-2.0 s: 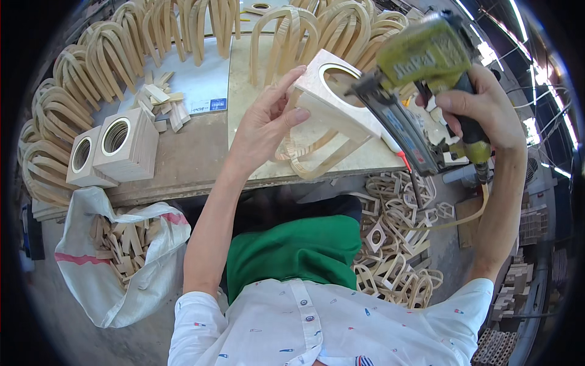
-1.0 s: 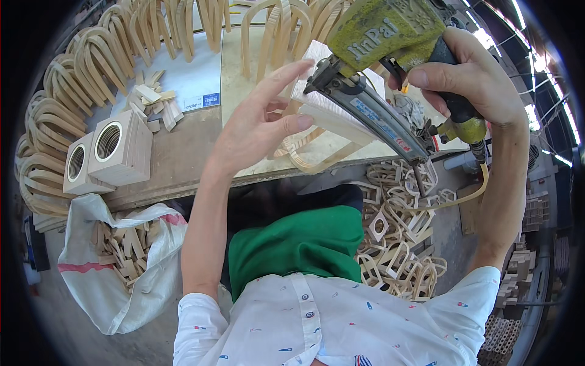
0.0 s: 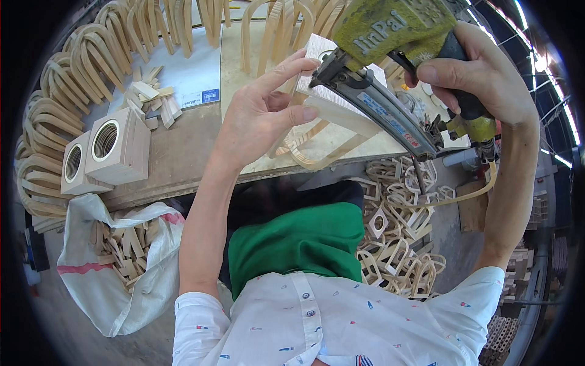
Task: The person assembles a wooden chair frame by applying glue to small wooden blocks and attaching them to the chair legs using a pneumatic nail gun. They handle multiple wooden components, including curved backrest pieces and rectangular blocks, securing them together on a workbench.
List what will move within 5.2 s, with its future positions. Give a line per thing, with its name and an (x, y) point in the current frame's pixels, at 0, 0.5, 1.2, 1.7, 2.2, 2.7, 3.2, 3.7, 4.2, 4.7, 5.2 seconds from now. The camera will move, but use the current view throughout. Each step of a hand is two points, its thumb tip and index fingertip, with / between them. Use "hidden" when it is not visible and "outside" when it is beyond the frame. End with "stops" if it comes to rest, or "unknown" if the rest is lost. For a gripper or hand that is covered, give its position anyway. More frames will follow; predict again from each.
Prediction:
pneumatic nail gun: (407, 62) (445, 87) (337, 101) (341, 108) stops
curved wooden frame with square holed plate: (327, 119) (327, 100) (302, 85) (285, 90) (443, 249) (396, 304) (424, 289) hidden hidden hidden hidden
left hand: (312, 115)/(313, 67) (305, 102)/(296, 56) (261, 70)/(247, 43) (203, 92)/(195, 68) (309, 197)/(307, 194) (267, 221)/(265, 214) (275, 227)/(275, 222) (293, 243)/(292, 235) (275, 213)/(275, 209) (186, 132)/(180, 118) (158, 79)/(139, 73)
right hand: (421, 72)/(414, 56) (448, 84)/(449, 88) (334, 115)/(336, 100) (291, 148)/(287, 133) (415, 260)/(416, 254) (398, 298)/(396, 299) (378, 243)/(377, 240) (364, 233)/(361, 229) (327, 209)/(326, 200) (321, 198)/(318, 193) (322, 195)/(319, 193)

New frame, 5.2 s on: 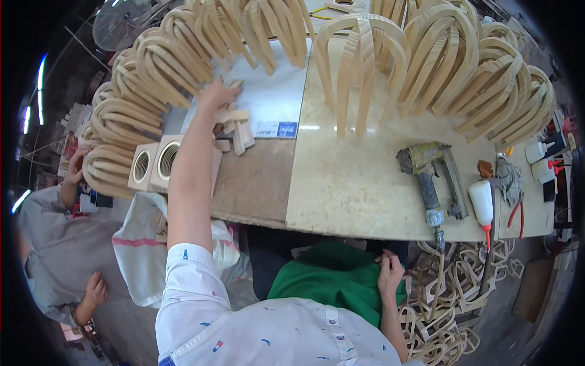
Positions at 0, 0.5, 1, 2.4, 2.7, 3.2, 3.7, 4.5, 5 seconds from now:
bunch of small wooden blocks: (232, 88) (248, 98) (270, 122) (302, 199) (303, 199) (296, 209) (279, 218) (290, 218) (282, 212)
left hand: (238, 91)/(221, 81) (249, 106)/(238, 94) (268, 137)/(260, 122) (289, 201)/(301, 184) (294, 207)/(304, 191) (227, 182)/(233, 165) (267, 218)/(276, 195) (234, 167)/(236, 157) (266, 209)/(273, 186)
right hand: (386, 255)/(384, 251) (385, 250)/(383, 247) (359, 251)/(357, 244) (312, 203)/(311, 192) (313, 205)/(311, 192) (304, 212)/(301, 198) (290, 227)/(286, 211) (299, 223)/(296, 211) (296, 221)/(293, 207)

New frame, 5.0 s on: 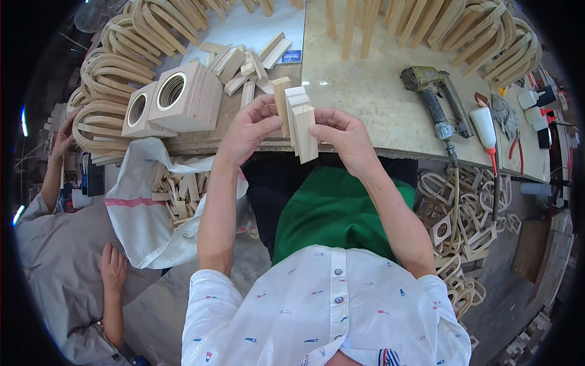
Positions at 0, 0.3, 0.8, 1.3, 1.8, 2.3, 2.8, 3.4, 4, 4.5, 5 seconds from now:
white glue bottle with red nozzle: (484, 128) (484, 128) (484, 128) (484, 128) (484, 128) (484, 128) (481, 124) (531, 121) (467, 78) (461, 73) (461, 77)
bunch of small wooden blocks: (297, 121) (304, 121) (310, 119) (336, 100) (342, 102) (369, 161) (348, 160) (371, 145) (361, 130) stops
left hand: (280, 118)/(285, 99) (288, 121)/(296, 102) (314, 134)/(304, 104) (324, 113)/(330, 92) (330, 115)/(334, 95) (361, 172)/(366, 146) (345, 170)/(344, 153) (370, 159)/(366, 137) (360, 148)/(352, 125) stops
right hand: (314, 127)/(308, 116) (317, 128)/(312, 117) (319, 127)/(316, 117) (364, 161)/(358, 157) (366, 162)/(360, 157) (373, 161)/(372, 145) (483, 115)/(495, 108) (540, 126)/(535, 104) (478, 81)/(471, 58) (469, 72)/(464, 55) (467, 77)/(463, 56)

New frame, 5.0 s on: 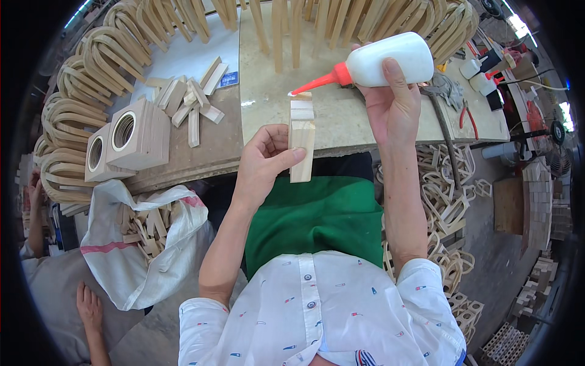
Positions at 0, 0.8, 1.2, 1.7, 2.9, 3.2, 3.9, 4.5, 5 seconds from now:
white glue bottle with red nozzle: (386, 62) (403, 75) (391, 79) (406, 86) (386, 93) (396, 95) (377, 102) (368, 105) (363, 108)
bunch of small wooden blocks: (301, 136) (297, 137) (298, 138) (293, 136) (293, 132) (289, 134) (265, 108) (267, 110) (260, 112)
left hand: (301, 153)/(294, 132) (297, 151)/(289, 133) (297, 154)/(290, 135) (295, 149)/(286, 132) (296, 145)/(285, 129) (291, 145)/(281, 129) (257, 99)/(266, 105) (259, 101)/(267, 107) (255, 101)/(268, 112)
right hand: (390, 60)/(386, 42) (410, 75)/(406, 53) (396, 78)/(389, 58) (413, 85)/(407, 66) (391, 94)/(387, 71) (398, 97)/(397, 71) (370, 110)/(384, 74) (356, 116)/(374, 81) (351, 119)/(362, 95)

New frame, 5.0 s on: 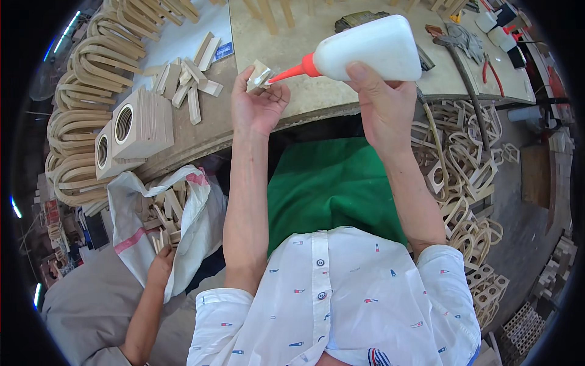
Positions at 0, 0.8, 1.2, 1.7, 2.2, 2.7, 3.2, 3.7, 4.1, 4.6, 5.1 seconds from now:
white glue bottle with red nozzle: (364, 53) (370, 49) (378, 55) (368, 52) (366, 63) (365, 61) (378, 56) (369, 62) stops
right hand: (349, 66)/(359, 39) (345, 64)/(357, 40) (358, 66)/(367, 44) (338, 70)/(352, 44) (340, 78)/(353, 53) (335, 80)/(351, 51) (355, 67)/(362, 48) (359, 64)/(356, 52) (352, 72)/(355, 51) (342, 77)/(349, 53) (339, 79)/(347, 56)

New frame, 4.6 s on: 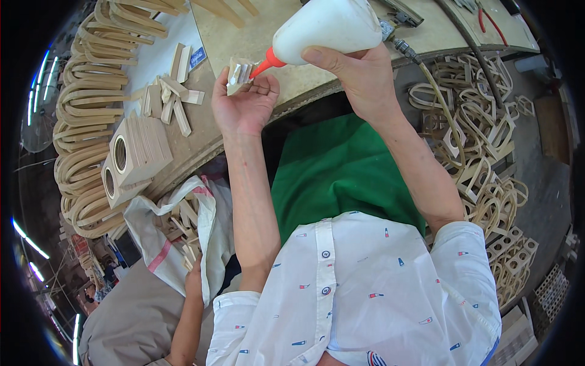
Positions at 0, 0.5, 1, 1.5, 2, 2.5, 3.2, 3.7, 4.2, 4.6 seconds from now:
white glue bottle with red nozzle: (324, 30) (324, 30) (340, 25) (341, 32) (348, 33) (344, 65) (443, 15) stops
bunch of small wooden blocks: (239, 75) (240, 76) (237, 79) (237, 78) (240, 72) (230, 76) (202, 122) (217, 120) (202, 84) (209, 99)
left hand: (225, 70)/(245, 70) (225, 72)/(246, 70) (221, 77)/(241, 74) (220, 76)/(239, 72) (230, 70)/(247, 72) (218, 75)/(225, 73) (195, 124)/(198, 117) (212, 121)/(213, 116) (194, 83)/(200, 77) (204, 99)/(204, 97)
right hand: (309, 55)/(312, 26) (307, 58)/(310, 30) (332, 30)/(328, 16) (340, 36)/(334, 25) (349, 39)/(344, 18) (319, 82)/(334, 38) (442, 16)/(443, 12) (442, 12)/outside (412, 32)/(412, 16) (387, 37)/(389, 15)

